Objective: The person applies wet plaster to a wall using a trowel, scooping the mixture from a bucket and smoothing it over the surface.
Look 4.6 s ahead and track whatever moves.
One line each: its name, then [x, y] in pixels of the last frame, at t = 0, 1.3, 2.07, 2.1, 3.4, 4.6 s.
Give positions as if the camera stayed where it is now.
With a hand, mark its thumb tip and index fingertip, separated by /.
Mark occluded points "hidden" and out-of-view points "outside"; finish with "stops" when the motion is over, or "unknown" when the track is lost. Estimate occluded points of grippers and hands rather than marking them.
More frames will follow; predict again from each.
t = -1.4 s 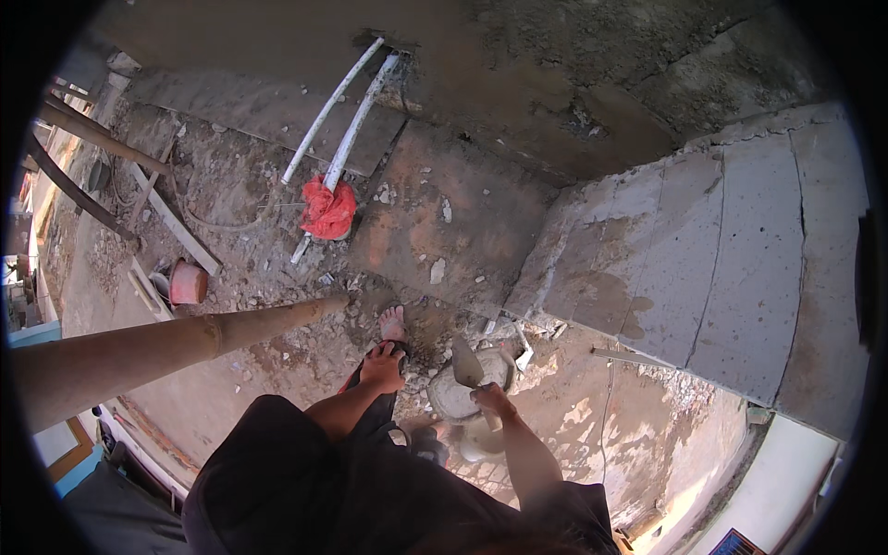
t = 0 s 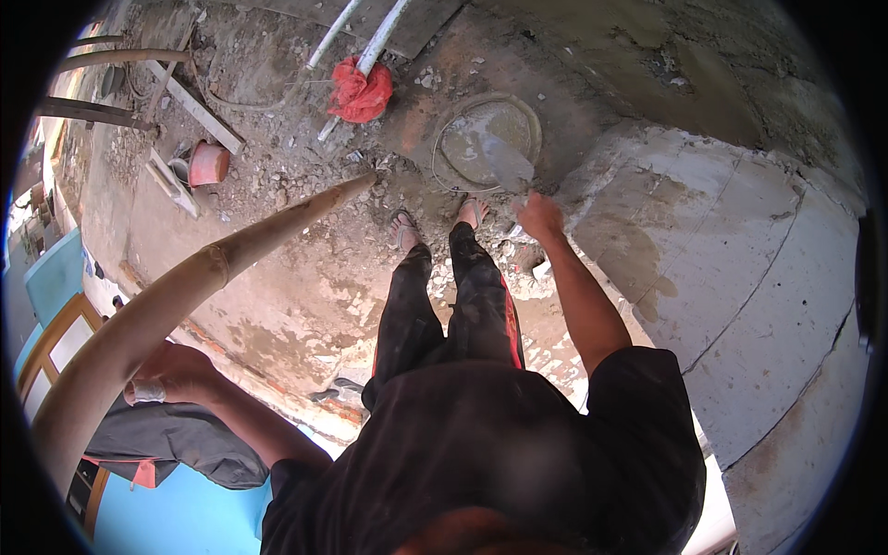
pointed steel trowel: [509, 168] [498, 156] [473, 152] [460, 153] [483, 153] [550, 131]
left hand: [127, 392]/[104, 336] [109, 401]/[97, 339] [146, 323]/[131, 287] [146, 327]/[131, 290] [116, 369]/[109, 312] [143, 369]/[130, 325]
right hand: [512, 205]/[527, 197] [501, 182]/[512, 185] [517, 202]/[529, 186] [514, 207]/[526, 190] [480, 186]/[496, 182] [579, 180]/[585, 169]

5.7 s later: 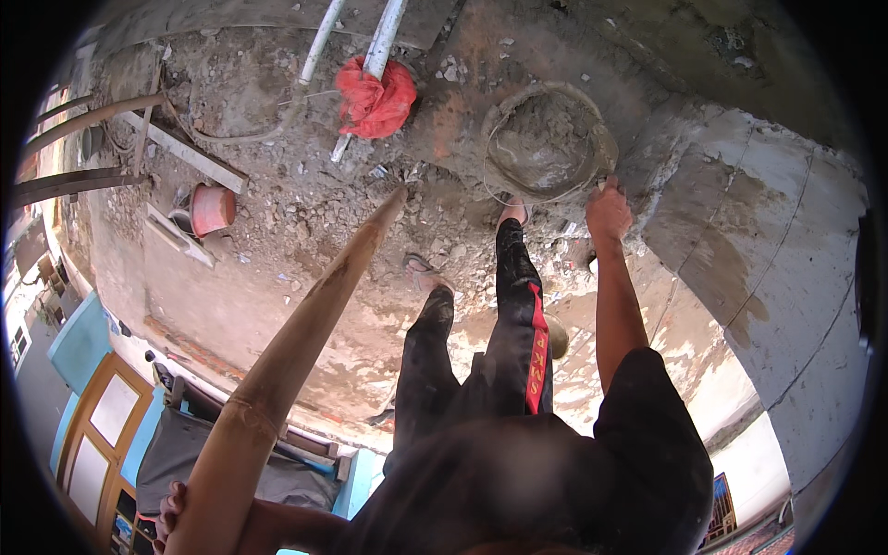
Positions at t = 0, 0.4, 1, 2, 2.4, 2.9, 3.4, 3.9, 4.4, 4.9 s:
pointed steel trowel: [602, 153] [520, 142] [568, 174] [565, 144] [538, 142] [528, 233] [809, 91] [540, 143] [542, 159] [708, 262]
left hand: outside/[148, 515] outside/[142, 537] [182, 499]/[154, 443] outside/[150, 508] outside/[142, 495] [189, 495]/[157, 447] [190, 502]/[164, 449] outside/[148, 512] [172, 500]/[144, 446] [181, 473]/[159, 438]
right hand: [588, 189]/[599, 190] [501, 164]/[511, 166] [614, 242]/[629, 224] [569, 179]/[572, 179] [531, 184]/[546, 182] [633, 276]/[642, 251] [833, 170]/[831, 171] [541, 173]/[545, 170] [555, 206]/[569, 197] [781, 311]/[779, 304]

